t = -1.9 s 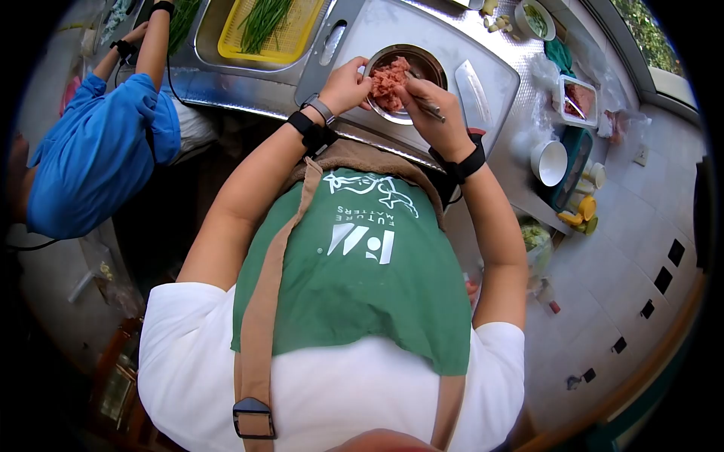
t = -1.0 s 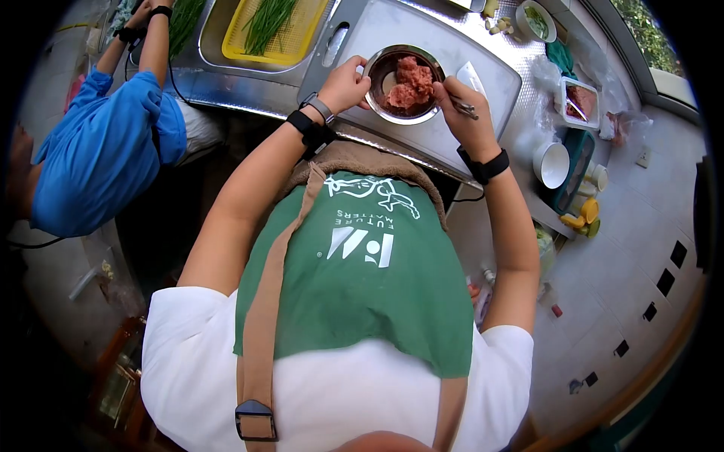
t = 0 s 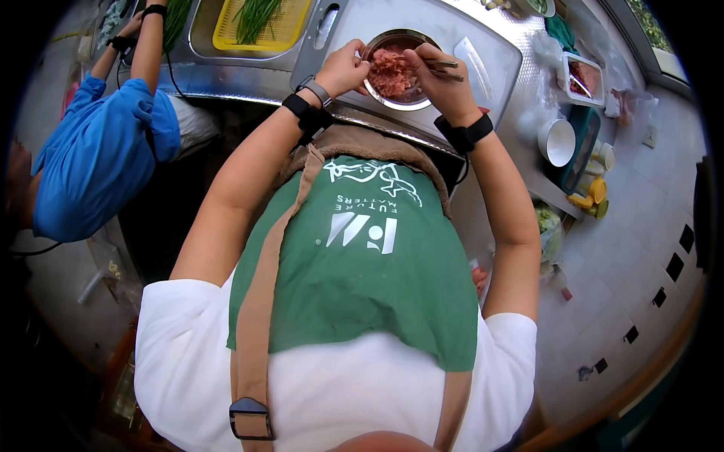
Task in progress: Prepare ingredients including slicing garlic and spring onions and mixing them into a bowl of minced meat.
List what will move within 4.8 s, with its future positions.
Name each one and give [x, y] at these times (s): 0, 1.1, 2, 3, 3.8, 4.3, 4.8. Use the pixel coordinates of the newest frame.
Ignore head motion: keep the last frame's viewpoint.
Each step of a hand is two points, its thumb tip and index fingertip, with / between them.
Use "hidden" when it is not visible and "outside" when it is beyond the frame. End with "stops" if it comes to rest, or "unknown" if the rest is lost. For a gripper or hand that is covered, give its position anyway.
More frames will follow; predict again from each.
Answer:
steel bowl of minced meat: [403, 70] [404, 67] [408, 67] [411, 73] [406, 68] [406, 55] [407, 53]
pair of metal chopsticks: [436, 69] [450, 106] [470, 100] [455, 91] [449, 61] [469, 63] [470, 62]
left hand: [368, 62]/[366, 55] [369, 64]/[367, 57] [373, 63]/[370, 55] [374, 64]/[372, 58] [373, 62]/[370, 58] [370, 54]/[366, 50] [325, 47]/[321, 47]
right hand: [414, 57]/[421, 62] [430, 93]/[432, 88] [450, 84]/[446, 90] [448, 75]/[446, 84] [430, 52]/[440, 61] [458, 64]/[451, 54] [539, 10]/[533, 10]

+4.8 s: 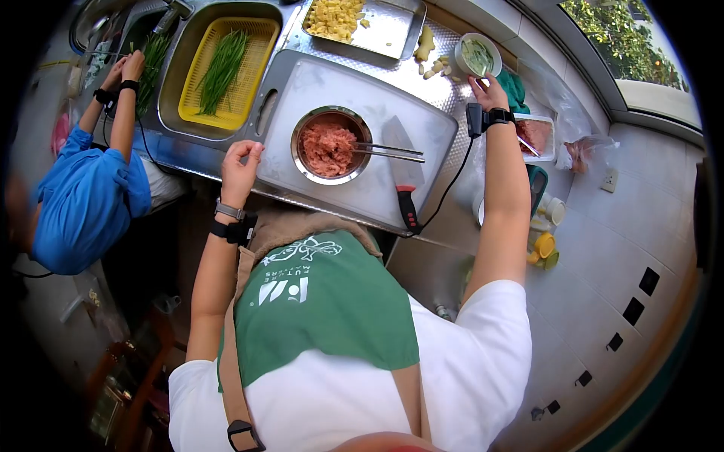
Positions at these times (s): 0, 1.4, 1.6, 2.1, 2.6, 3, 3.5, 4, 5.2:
white bowl of sliced spring onions in water: [477, 55] [371, 203] [360, 202] [341, 192] [333, 188] [331, 184] [328, 179] [326, 174] [333, 162]
left hand: [259, 142]/[258, 139] [325, 172]/[343, 148] [348, 218]/[366, 189] [348, 200]/[363, 175] unknown
right hand: [485, 69]/[480, 69] [393, 229]/[410, 205] [374, 225]/[393, 202] [363, 214]/[378, 192] [363, 211]/[378, 189] [365, 206]/[378, 186] [366, 201]/[378, 184] [370, 197]/[381, 182] [383, 191]/[396, 173]

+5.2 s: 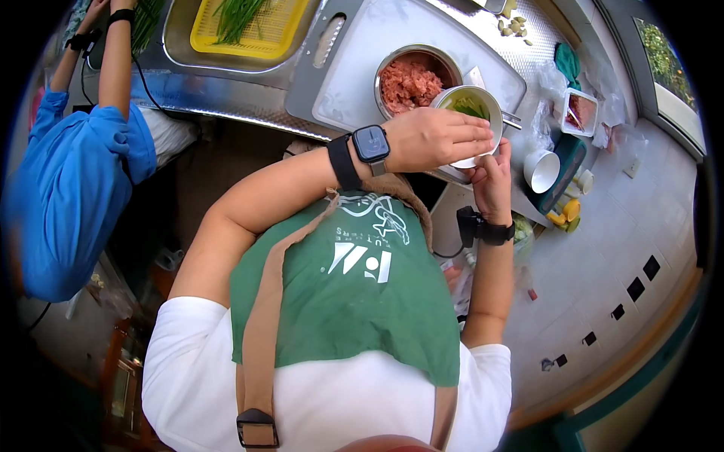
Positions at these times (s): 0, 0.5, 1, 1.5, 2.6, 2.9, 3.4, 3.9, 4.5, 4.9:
steel bowl of minced meat: [416, 82] [416, 82] [416, 82] [416, 82] [413, 95] [407, 89] [409, 100] stops
pair of metal chopsticks: [509, 119] [509, 119] [509, 119] [509, 119] [445, 154] [453, 156] [460, 156] [449, 138] [446, 162] [460, 132]
white bowl of sliced spring onions in water: [466, 122] [553, 139] [571, 58] [567, 49] stops
left hand: [463, 145]/[487, 138] [409, 91]/[447, 76] [420, 92]/[457, 77] [380, 78]/[367, 45] [386, 88]/[392, 63] [378, 83]/[388, 58] [386, 94]/[400, 66] [397, 83]/[397, 63] [394, 73]/[394, 63] [395, 70]/[394, 60]
right hand: [481, 151]/[491, 134] [540, 160]/[547, 134] [556, 67]/[556, 61] [549, 67]/[551, 57] [433, 135]/[442, 139] [441, 146]/[447, 143] [443, 142]/[447, 139] [430, 130]/[436, 128] [435, 143]/[443, 143] [443, 126]/[451, 129]

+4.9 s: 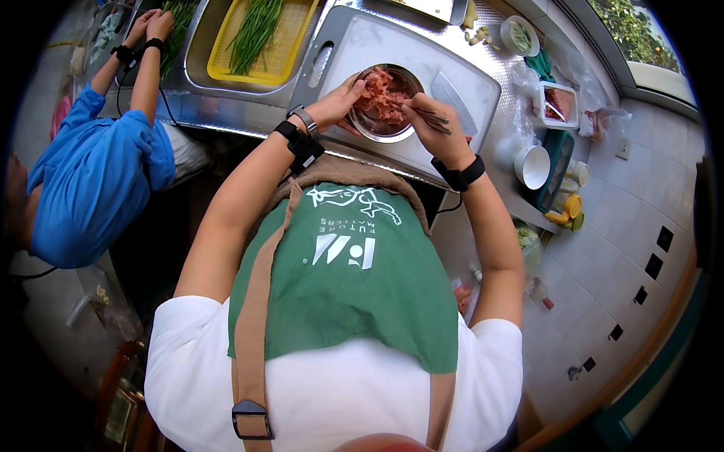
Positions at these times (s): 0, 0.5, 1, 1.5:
pair of metal chopsticks: [424, 115] [427, 150] [436, 118] [421, 121]
right hand: [408, 111]/[416, 114] [408, 140]/[410, 137] [421, 111]/[426, 113] [404, 114]/[411, 116]

